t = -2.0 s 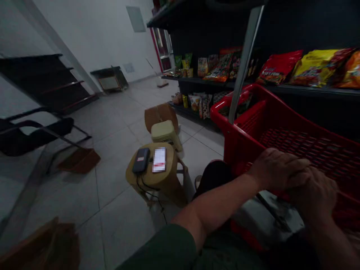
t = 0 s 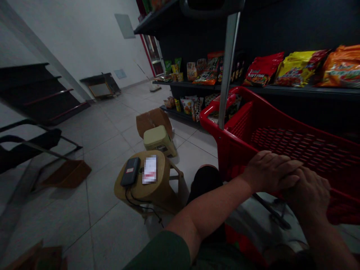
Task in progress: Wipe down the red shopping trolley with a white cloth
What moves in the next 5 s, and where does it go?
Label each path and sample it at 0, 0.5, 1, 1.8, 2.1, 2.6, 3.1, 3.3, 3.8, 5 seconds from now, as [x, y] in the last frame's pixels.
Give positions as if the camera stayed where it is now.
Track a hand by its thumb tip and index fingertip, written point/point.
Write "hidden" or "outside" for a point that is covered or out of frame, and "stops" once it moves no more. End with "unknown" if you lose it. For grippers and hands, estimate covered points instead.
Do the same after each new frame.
red shopping trolley: [281, 143] [286, 147] [291, 146] [280, 147] [286, 147] [277, 147] [286, 147] [286, 149] [297, 142] [288, 140]
white cloth: hidden [275, 165] [264, 147] [327, 189] [254, 156] outside [273, 163] [331, 183] [285, 160] [266, 163]
left hand: [301, 181]/[299, 163] [285, 161]/[299, 149] [237, 129]/[240, 113] [261, 136]/[248, 140] [264, 136]/[249, 140] [265, 139]/[249, 141] [267, 145]/[252, 146] [263, 146]/[251, 147] [295, 152]/[279, 148] [291, 143]/[277, 142]
right hand: [289, 177]/[290, 175] [279, 169]/[279, 158] [272, 148]/[272, 137] [335, 189]/[335, 183] [253, 153]/[255, 148] outside [276, 164]/[277, 156] [340, 186]/[343, 176] [267, 166]/[280, 154] [283, 169]/[281, 160]

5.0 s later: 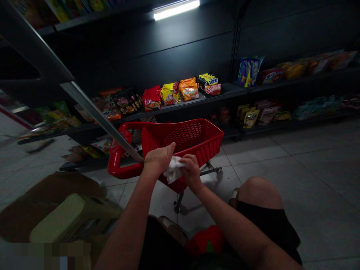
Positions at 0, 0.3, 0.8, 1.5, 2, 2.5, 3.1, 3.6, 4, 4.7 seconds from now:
red shopping trolley: [174, 146] [179, 146] [180, 148] [180, 147] [182, 148] [182, 148] [179, 148] stops
white cloth: [174, 170] [188, 156] [203, 153] [183, 169] [178, 183] [188, 189] [189, 170] [211, 157] [228, 154] [228, 154]
left hand: [174, 148]/[172, 149] [175, 141]/[172, 156] [175, 142]/[174, 157] [173, 144]/[171, 157] [173, 144]/[171, 157] [174, 146]/[171, 155] [173, 146]/[171, 157] [178, 151]/[174, 156] [181, 153]/[176, 159] [179, 155]/[171, 160]
right hand: [184, 166]/[179, 161] [194, 161]/[191, 155] [206, 159]/[201, 152] [189, 173]/[183, 169] [180, 193]/[173, 191] [190, 185]/[192, 183] [190, 170]/[192, 165] [212, 157]/[214, 152] [226, 154]/[228, 150] [222, 159]/[221, 152]

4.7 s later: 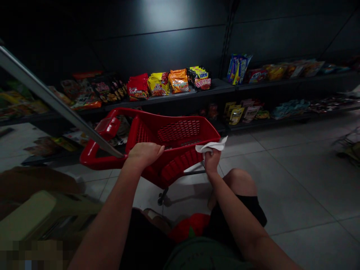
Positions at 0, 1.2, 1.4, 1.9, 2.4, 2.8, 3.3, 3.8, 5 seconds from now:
red shopping trolley: [163, 143] [160, 144] [161, 144] [160, 144] [161, 144] [160, 142] [160, 142] [157, 146] [144, 148]
white cloth: [212, 147] [205, 157] [205, 158] [206, 159] [172, 169] [178, 147] [181, 150] [204, 150] [184, 181]
left hand: [164, 148]/[156, 153] [163, 150]/[155, 155] [164, 149]/[156, 154] [163, 150]/[155, 155] [161, 149]/[153, 153] [159, 146]/[159, 141] [160, 147]/[160, 144] [157, 149]/[156, 147] [154, 164]/[154, 170]
right hand: [207, 152]/[206, 146] [205, 158]/[207, 154] unknown

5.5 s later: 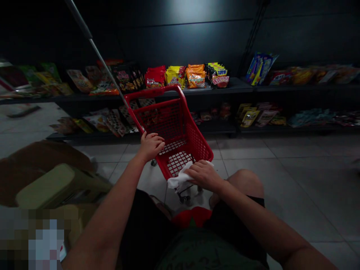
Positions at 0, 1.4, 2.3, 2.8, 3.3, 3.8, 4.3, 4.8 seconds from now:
red shopping trolley: [172, 137] [183, 130] [174, 128] [168, 129] [163, 130] [167, 129] [168, 126] [166, 129]
white cloth: [183, 178] [212, 162] [182, 180] [187, 174] [191, 170] [189, 173] [191, 172] [193, 172]
left hand: [164, 143]/[164, 148] [189, 159]/[184, 165] [186, 156]/[182, 163] [188, 158]/[184, 162] [191, 161]/[186, 162] [189, 163]/[182, 164] stops
right hand: [189, 179]/[189, 172] [215, 159]/[217, 158] [188, 170]/[190, 168] [189, 173]/[196, 164] [191, 172]/[194, 163] [190, 174]/[191, 166] unknown

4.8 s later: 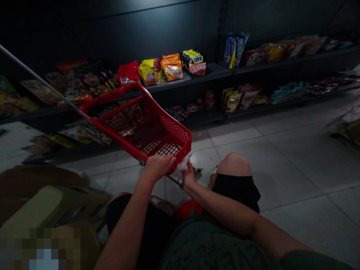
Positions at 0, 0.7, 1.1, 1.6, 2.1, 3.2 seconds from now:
white cloth: [183, 165] [183, 161] [182, 158] [184, 156] [193, 153] [192, 152]

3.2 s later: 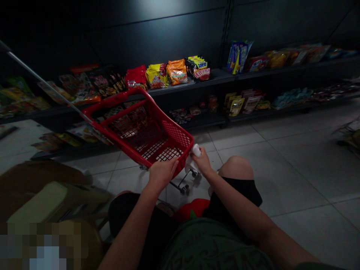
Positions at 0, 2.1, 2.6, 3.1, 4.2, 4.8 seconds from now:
white cloth: [194, 154] hidden [196, 155] [196, 157] [169, 186] [172, 189]

